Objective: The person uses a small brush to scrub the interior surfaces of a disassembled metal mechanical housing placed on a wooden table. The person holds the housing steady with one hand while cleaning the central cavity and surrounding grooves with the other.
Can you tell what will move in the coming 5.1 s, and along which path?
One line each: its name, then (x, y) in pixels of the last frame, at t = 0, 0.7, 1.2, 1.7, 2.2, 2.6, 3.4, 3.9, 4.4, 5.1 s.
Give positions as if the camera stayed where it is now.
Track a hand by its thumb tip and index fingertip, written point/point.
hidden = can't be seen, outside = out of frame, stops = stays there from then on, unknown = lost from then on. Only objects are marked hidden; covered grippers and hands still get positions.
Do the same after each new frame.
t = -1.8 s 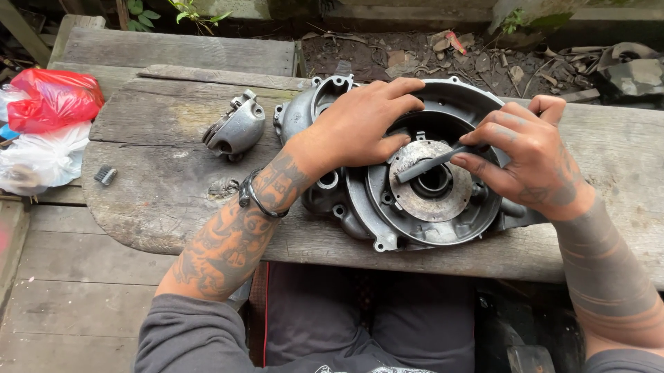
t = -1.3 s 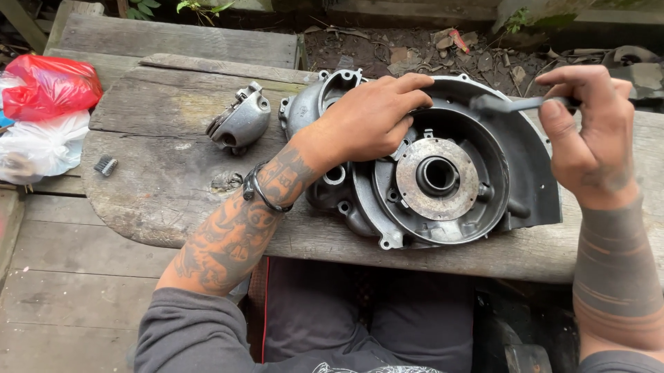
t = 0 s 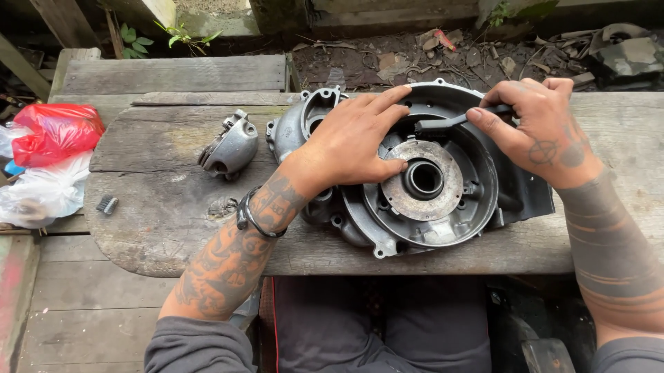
small gray-handled brush: (465, 118) (460, 136) (463, 161) (460, 163) (456, 154) (477, 144) (457, 163) (455, 145) (457, 125) (458, 131)
right hand: (473, 114)/(486, 113) (457, 155)/(455, 140) (464, 170)/(461, 160) (458, 176)/(452, 162) (452, 164)/(446, 156) (471, 148)/(470, 147) (456, 165)/(455, 167) (455, 149)/(462, 134) (455, 129)/(479, 122) (453, 136)/(485, 122)

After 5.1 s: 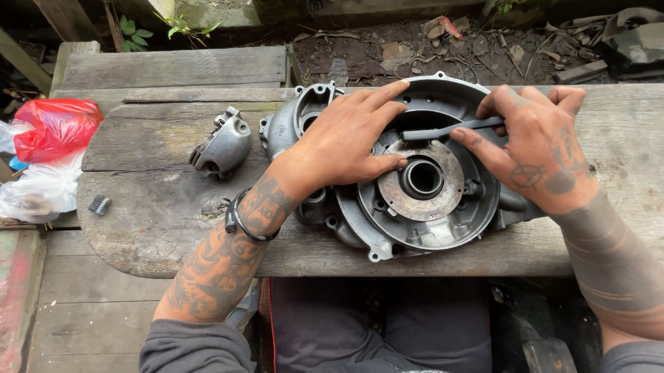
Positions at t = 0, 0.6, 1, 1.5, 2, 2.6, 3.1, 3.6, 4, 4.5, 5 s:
small gray-handled brush: (459, 127) (454, 134) (448, 140) (449, 138) (445, 141) (432, 164) (438, 148) (430, 167) (428, 172) (438, 151) (432, 165)
left hand: (404, 163)/(404, 107) (377, 123)/(402, 110) stops
right hand: (453, 133)/(487, 117) (447, 142)/(477, 124) (441, 149)/(470, 129) (444, 143)/(473, 124) (438, 149)/(467, 130) (425, 170)/(453, 148) (432, 155)/(462, 133) (424, 176)/(448, 154) (426, 180)/(444, 158) (437, 157)/(459, 139) (427, 173)/(449, 152)

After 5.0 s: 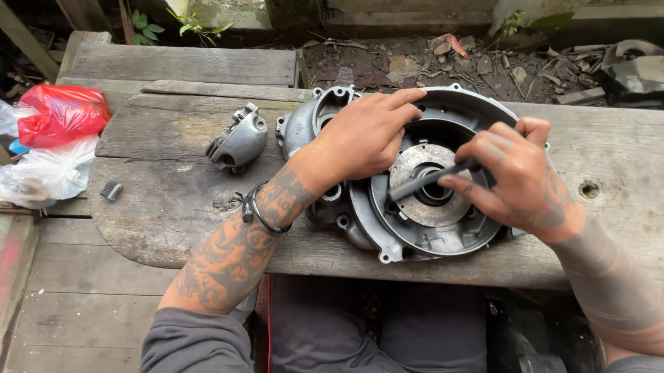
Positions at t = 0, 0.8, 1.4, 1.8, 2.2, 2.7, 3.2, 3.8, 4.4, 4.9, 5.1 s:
small gray-handled brush: (444, 173) (450, 162) (440, 183) (439, 180) (439, 179) (449, 160) (438, 185) (477, 144) (485, 152) (483, 181) (481, 186)
left hand: (396, 131)/(416, 118) (395, 131)/(415, 118) (398, 131)/(415, 118) (399, 133)/(415, 118) (400, 134)/(415, 120) (406, 136)/(414, 120) (405, 136)/(414, 119) (412, 147)/(416, 119) (416, 160)/(421, 121) stops
right hand: (439, 181)/(462, 162) (447, 169)/(468, 154) (435, 190)/(457, 172) (438, 188)/(459, 168) (437, 184)/(461, 168) (448, 164)/(471, 154) (436, 192)/(453, 174) (481, 147)/(496, 132) (494, 146)/(509, 135) (478, 188)/(508, 170) (476, 193)/(507, 178)

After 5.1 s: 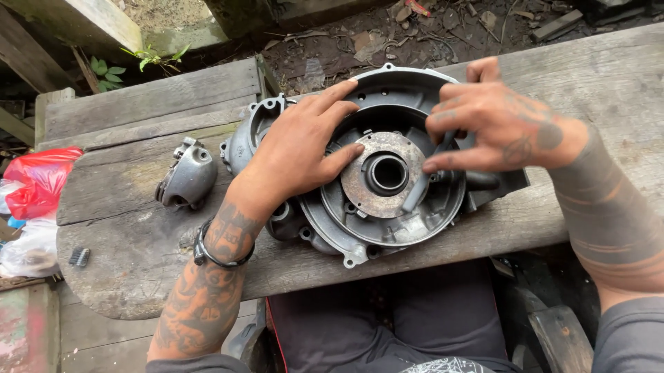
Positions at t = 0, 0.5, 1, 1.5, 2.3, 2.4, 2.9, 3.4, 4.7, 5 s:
small gray-handled brush: (432, 165) (441, 148) (430, 170) (425, 173) (428, 165) (434, 158) (427, 170) (436, 171) (439, 174) (443, 178)
left hand: (360, 149)/(357, 111) (359, 144)/(356, 110) (359, 147)/(356, 111) (347, 143)/(354, 109) (355, 148)/(354, 109) (356, 146)/(355, 110) (365, 156)/(355, 109) (370, 182)/(356, 106) (373, 197)/(359, 105) (373, 196)/(359, 105)
right hand: (426, 173)/(457, 150) (436, 155)/(469, 129) (423, 179)/(457, 151) (420, 181)/(454, 153) (425, 174)/(448, 148) (430, 163)/(453, 139) (425, 179)/(444, 154) (435, 178)/(456, 150) (437, 184)/(463, 150) (442, 184)/(466, 152)

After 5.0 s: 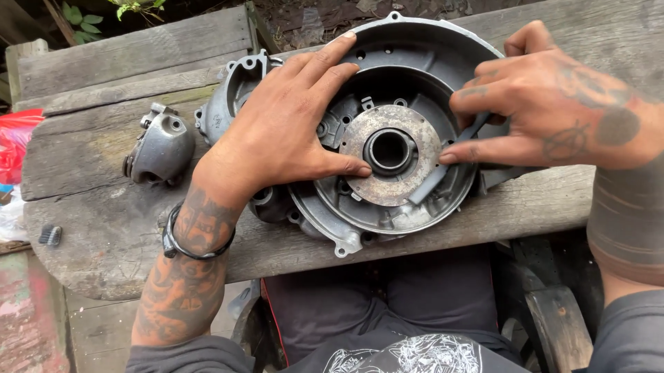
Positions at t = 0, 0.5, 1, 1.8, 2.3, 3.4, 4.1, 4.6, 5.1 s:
small gray-handled brush: (451, 157) (434, 163) (397, 172) (384, 163) (398, 113) (389, 132) (376, 159) (396, 113) (408, 100)
left hand: (371, 177)/(356, 67) (370, 178)/(353, 66) (358, 132)/(352, 71) (337, 106)/(349, 73) (329, 100)/(350, 75) stops
right hand: (450, 165)/(481, 128) (428, 175)/(455, 130) (389, 179)/(430, 145) (380, 170)/(396, 139) (400, 109)/(408, 99) (388, 131)/(403, 116) (382, 156)/(387, 141) (398, 116)/(406, 104) (410, 97)/(426, 89)

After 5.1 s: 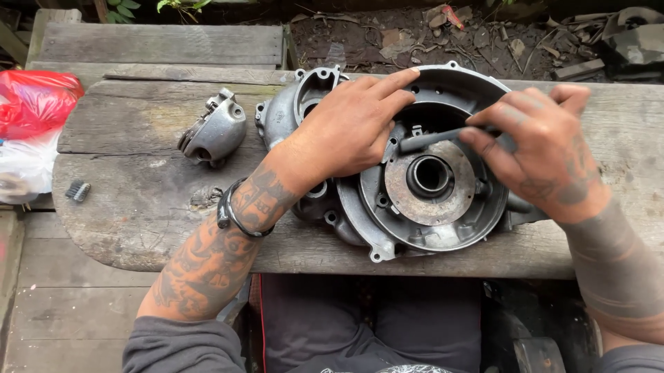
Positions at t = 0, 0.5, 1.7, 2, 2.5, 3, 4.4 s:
small gray-handled brush: (456, 134) (439, 161) (461, 136) (466, 138) (471, 130) (459, 139) (481, 128)
left hand: (390, 121)/(409, 101) (387, 123)/(408, 101) (412, 167)/(409, 100) (410, 166)/(409, 98) (401, 155)/(410, 99) (396, 132)/(411, 99) (409, 163)/(408, 98)
right hand: (460, 131)/(474, 128) (446, 160)/(458, 150) (470, 137)/(480, 134) (474, 137)/(485, 136) (474, 131)/(491, 112) (463, 143)/(472, 126) (487, 123)/(498, 121)

